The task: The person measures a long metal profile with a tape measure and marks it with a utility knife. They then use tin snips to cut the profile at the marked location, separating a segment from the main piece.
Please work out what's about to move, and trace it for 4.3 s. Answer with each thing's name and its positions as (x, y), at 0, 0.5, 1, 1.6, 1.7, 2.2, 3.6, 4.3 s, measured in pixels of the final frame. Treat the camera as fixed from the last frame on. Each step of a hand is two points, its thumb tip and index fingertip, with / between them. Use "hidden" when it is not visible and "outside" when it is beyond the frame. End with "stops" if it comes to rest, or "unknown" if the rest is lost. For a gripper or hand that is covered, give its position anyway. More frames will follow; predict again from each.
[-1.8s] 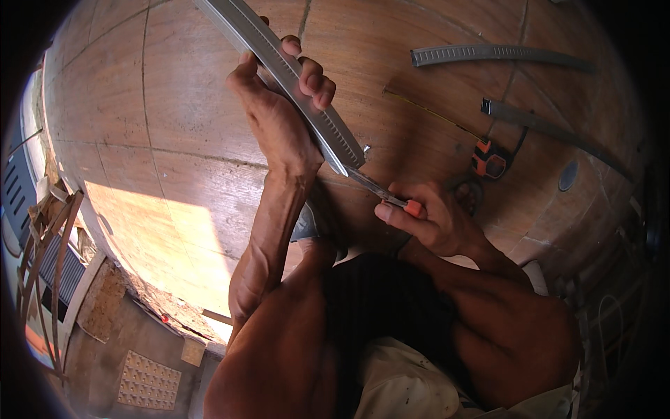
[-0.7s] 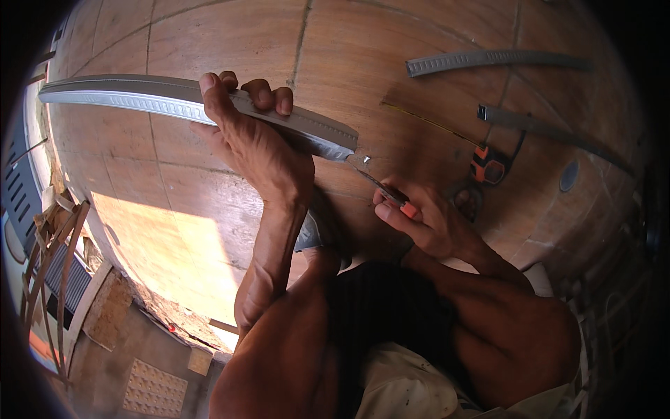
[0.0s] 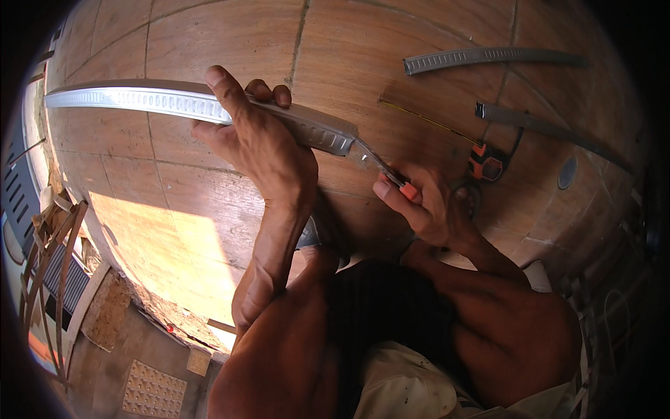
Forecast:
long silver metal profile: (199, 103) (197, 103) (199, 107) (202, 105) (202, 104) (197, 107) (211, 91) (197, 79)
orange-handled tin snips: (398, 180) (397, 180) (396, 180) (396, 181) (394, 181) (393, 181) (397, 196) (400, 169)
left hand: (208, 71)/(219, 95) (210, 72)/(217, 94) (222, 76)/(225, 97) (223, 76)/(233, 95) (219, 77)/(233, 96) (207, 83)/(226, 98) (207, 77)/(220, 81) (227, 62)/(195, 83)
right hand: (380, 186)/(387, 187) (379, 184)/(388, 188) (379, 185)/(394, 191) (379, 186)/(391, 190) (378, 186)/(390, 190) (375, 184)/(385, 188) (383, 210)/(378, 190) (412, 175)/(409, 150)

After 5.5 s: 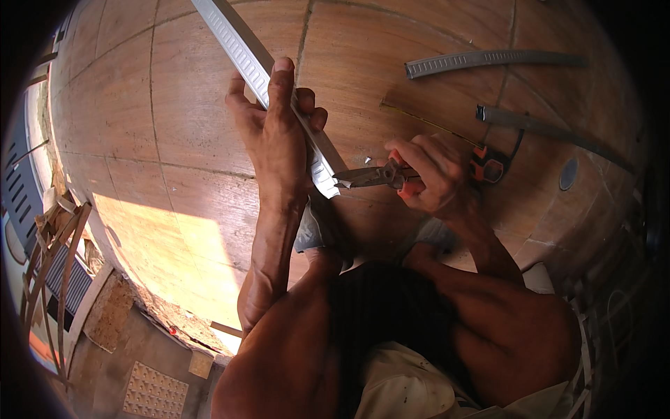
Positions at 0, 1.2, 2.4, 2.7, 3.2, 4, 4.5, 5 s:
long silver metal profile: (258, 68) (261, 76) (253, 72) (229, 82) (220, 86) (215, 92) (203, 93) (257, 73)
orange-handled tin snips: (396, 175) (399, 171) (420, 203) (407, 203) (403, 200) (401, 194) (392, 197) (422, 201)
left hand: (287, 63)/(259, 68) (298, 71)/(272, 77) (223, 82)/(266, 52) (210, 91)/(243, 62) (206, 100)/(237, 66) (207, 106)/(234, 76) (193, 106)/(222, 73) (273, 74)/(290, 85)
right hand: (396, 183)/(394, 149) (396, 157)/(409, 152) (406, 216)/(401, 196) (396, 214)/(398, 205) (388, 207)/(396, 209) (386, 200)/(399, 206) (390, 205)/(392, 188) (377, 201)/(390, 163)

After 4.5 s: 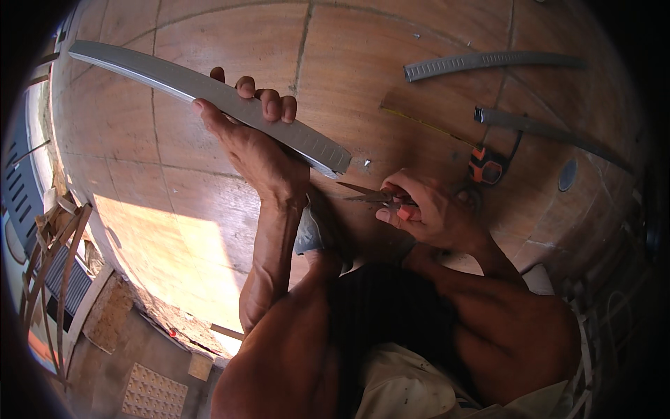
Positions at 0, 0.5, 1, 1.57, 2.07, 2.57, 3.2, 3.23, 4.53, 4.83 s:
long silver metal profile: (207, 92) (261, 74) (272, 77) (267, 76) (271, 72) (274, 64) (264, 60) (263, 60) (284, 55) (288, 54)
orange-handled tin snips: (393, 199) (422, 203) (431, 175) (430, 181) (433, 180) (428, 176) (423, 168) (423, 169) (443, 183) (424, 172)
left hand: (198, 105)/(226, 74) (276, 75)/(293, 87) (291, 72)/(302, 79) (286, 71)/(300, 73) (287, 67)/(299, 77) (291, 64)/(304, 76) (260, 64)/(286, 53) (260, 66)/(285, 55) (290, 59)/(314, 60) (296, 58)/(315, 62)
right hand: (390, 207)/(393, 190) (377, 203)/(391, 165) (388, 182)/(396, 148) (389, 181)/(392, 157) (391, 189)/(395, 159) (387, 193)/(383, 162) (431, 185)/(435, 143) (430, 185)/(434, 144) (438, 177)/(446, 130) (421, 169)/(431, 122)

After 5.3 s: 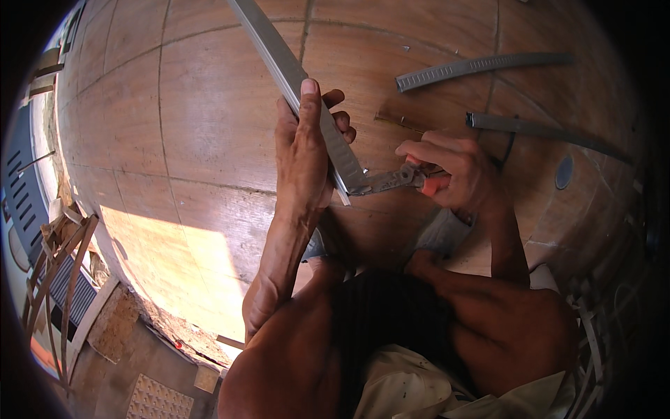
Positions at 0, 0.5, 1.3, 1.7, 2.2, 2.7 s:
long silver metal profile: (293, 80) (263, 79) (251, 35) (247, 39) (239, 41) (239, 50)
orange-handled tin snips: (412, 176) (448, 173) (438, 178) (473, 202) (460, 187) (441, 187)
left hand: (308, 80)/(322, 94) (254, 87)/(283, 87) (252, 8)/(282, 23) (241, 8)/(270, 25) (252, 11)/(263, 32) (246, 23)/(271, 35)
right hand: (419, 182)/(408, 152) (428, 171)/(428, 162) (423, 164)/(427, 147) (432, 178)/(445, 150) (412, 155)/(416, 139) (408, 172)/(416, 153)

